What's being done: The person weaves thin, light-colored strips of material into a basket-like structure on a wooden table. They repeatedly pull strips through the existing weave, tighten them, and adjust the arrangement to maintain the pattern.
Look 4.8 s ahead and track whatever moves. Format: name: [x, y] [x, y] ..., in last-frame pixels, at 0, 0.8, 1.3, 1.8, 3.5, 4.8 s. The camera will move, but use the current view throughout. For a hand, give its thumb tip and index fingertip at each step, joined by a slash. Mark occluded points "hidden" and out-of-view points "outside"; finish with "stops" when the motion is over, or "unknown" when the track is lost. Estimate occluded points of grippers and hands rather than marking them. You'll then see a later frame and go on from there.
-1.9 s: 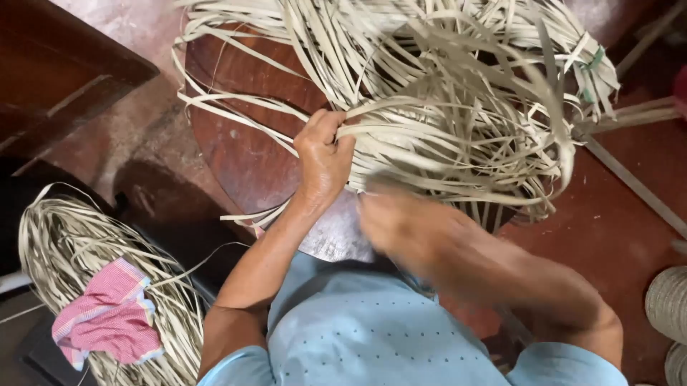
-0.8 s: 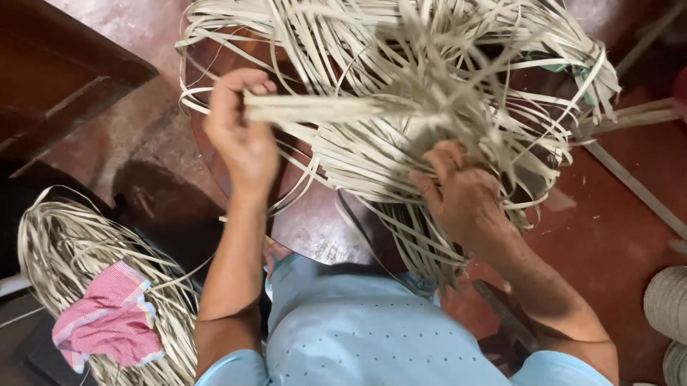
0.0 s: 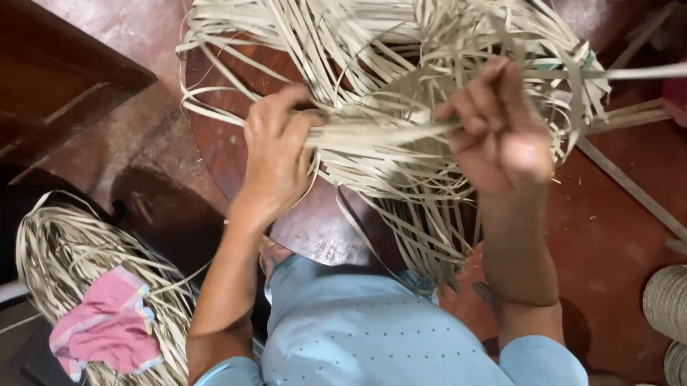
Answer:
partly woven palm-strip basket: [392, 148] [410, 130] [425, 119] [393, 144] [388, 139] [401, 129]
left hand: [312, 130]/[320, 122] [353, 146]/[353, 153] [322, 149]/[342, 160] [297, 181]/[302, 146] [283, 86]/[297, 88] [323, 133]/[313, 123]
right hand: [519, 68]/[493, 76] [372, 135]/[349, 120] [369, 154]/[369, 128] [462, 72]/[434, 93] [678, 123]/[667, 110] [374, 180]/[371, 168]

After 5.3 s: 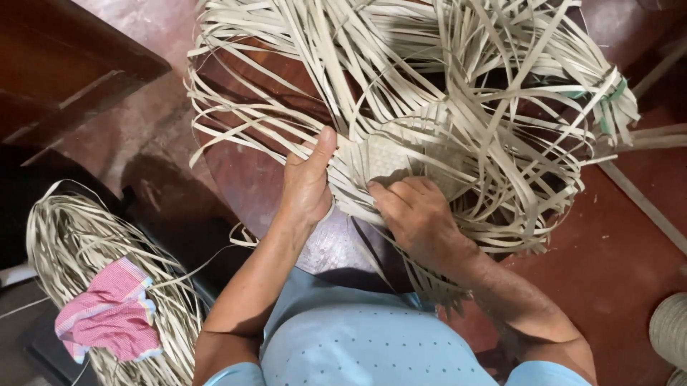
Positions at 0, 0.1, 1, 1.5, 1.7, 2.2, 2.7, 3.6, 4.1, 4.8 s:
partly woven palm-strip basket: [406, 155] [407, 154] [399, 156] [404, 151] [402, 151] [406, 165] [424, 186] [431, 150] [434, 147] [424, 151]
single long palm strip: hidden hidden hidden hidden hidden hidden hidden [283, 93] [285, 119] [108, 170]
left hand: [339, 134]/[342, 135] [351, 144]/[346, 134] [332, 135]/[331, 140] [275, 110]/[286, 118] [292, 182]/[290, 198] [317, 158]/[341, 169] [382, 30]/[368, 5] [361, 136]/[354, 117] [349, 132]/[338, 130] [223, 212]/[232, 201]
right hand: [376, 204]/[367, 186] [375, 204]/[367, 184] [373, 177]/[374, 163] [371, 209]/[392, 185] [352, 240]/[380, 155] [385, 234]/[387, 229] [376, 239]/[373, 233] [401, 162]/[392, 183] [392, 165]/[394, 194] [376, 191]/[398, 152]

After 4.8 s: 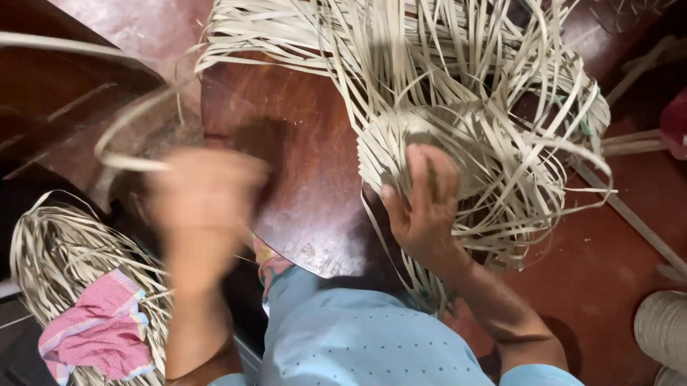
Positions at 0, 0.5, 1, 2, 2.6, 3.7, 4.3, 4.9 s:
single long palm strip: [134, 163] [301, 133] [291, 158] [284, 153] [335, 192] [283, 172] [304, 126] [413, 149]
left hand: [240, 205]/[248, 196] [356, 218]/[339, 204] [227, 104]/[239, 113] [207, 78]/[206, 86] [357, 157]/[347, 155] [125, 73]/[124, 84] [139, 67]/[114, 71] [307, 292]/[371, 251]
right hand: [382, 186]/[402, 149] [362, 197]/[361, 193] [423, 230]/[425, 228] [399, 259]/[407, 270] [342, 193]/[341, 201] [426, 259]/[423, 278] [476, 226]/[481, 235] [453, 42]/[460, 54]

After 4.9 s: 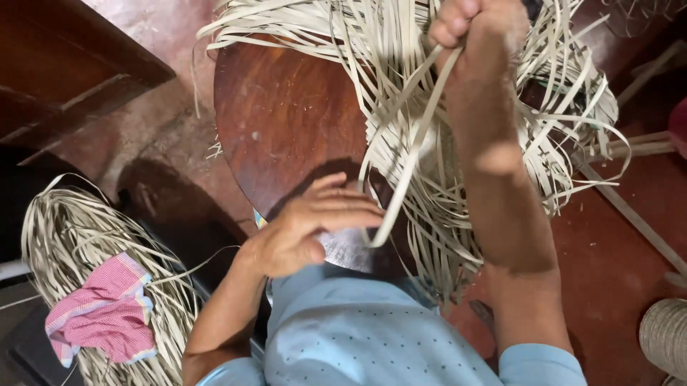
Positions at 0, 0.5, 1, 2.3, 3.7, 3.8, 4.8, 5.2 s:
single long palm strip: [424, 123] [358, 98] [352, 141] [356, 158] [354, 117] [357, 124] [377, 136] [386, 128]
left hand: [318, 253]/[379, 225] [340, 178]/[350, 180] [354, 164]/[363, 166] [352, 162]/[355, 169] [353, 124]/[356, 125] [350, 133]/[354, 137] [328, 154]/[337, 142] [358, 149]/[359, 155]
right hand: [466, 20]/[473, 31] [462, 22]/[461, 20] [359, 145]/[351, 138] [352, 163]/[352, 150] [412, 133]/[408, 126] [404, 137]/[403, 132] [377, 130]/[385, 148] [382, 131]/[376, 128]

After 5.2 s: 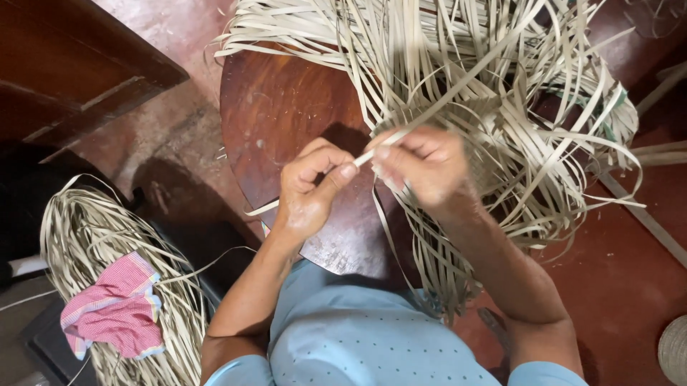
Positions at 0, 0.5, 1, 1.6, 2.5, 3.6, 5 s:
partly woven palm-strip basket: [445, 139] [437, 143] [437, 151] [435, 147] [444, 146] [447, 149] [437, 148]
single long palm strip: [386, 143] [378, 124] [365, 138] [365, 128] [376, 127] [390, 127] [372, 124]
left hand: [356, 164]/[358, 169] [370, 135]/[368, 132] [364, 136]/[364, 146] [364, 131]/[362, 141] [372, 130]/[375, 143] [386, 133]/[386, 129] [372, 126]/[367, 145]
right hand: [382, 144]/[377, 141] [403, 161]/[395, 159] [371, 114]/[383, 128] [366, 112]/[371, 118] [383, 143]/[393, 146] [394, 142]/[401, 147] [372, 105]/[397, 116]

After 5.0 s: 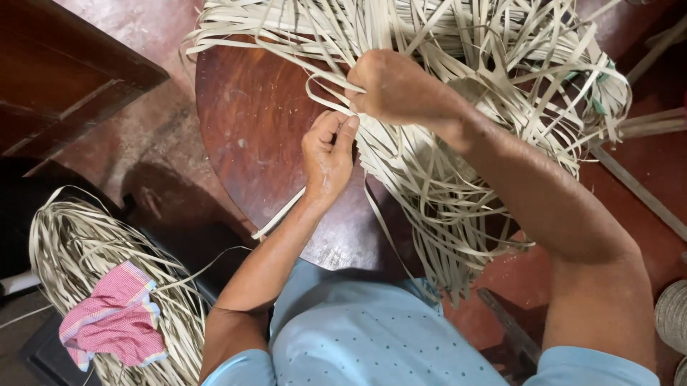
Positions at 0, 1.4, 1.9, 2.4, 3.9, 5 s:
single long palm strip: [354, 116] [367, 117] [370, 120] [369, 119] [362, 117] [371, 110]
left hand: [354, 119]/[351, 138] [365, 123]/[363, 139] [372, 122]/[371, 128] [364, 119]/[365, 127] [362, 116]/[355, 136] [370, 113]/[369, 116]
right hand: [353, 96]/[380, 106] [384, 141]/[403, 141] [392, 134]/[396, 124] [387, 150]/[393, 150] [371, 129]/[395, 124] [388, 138]/[397, 141]

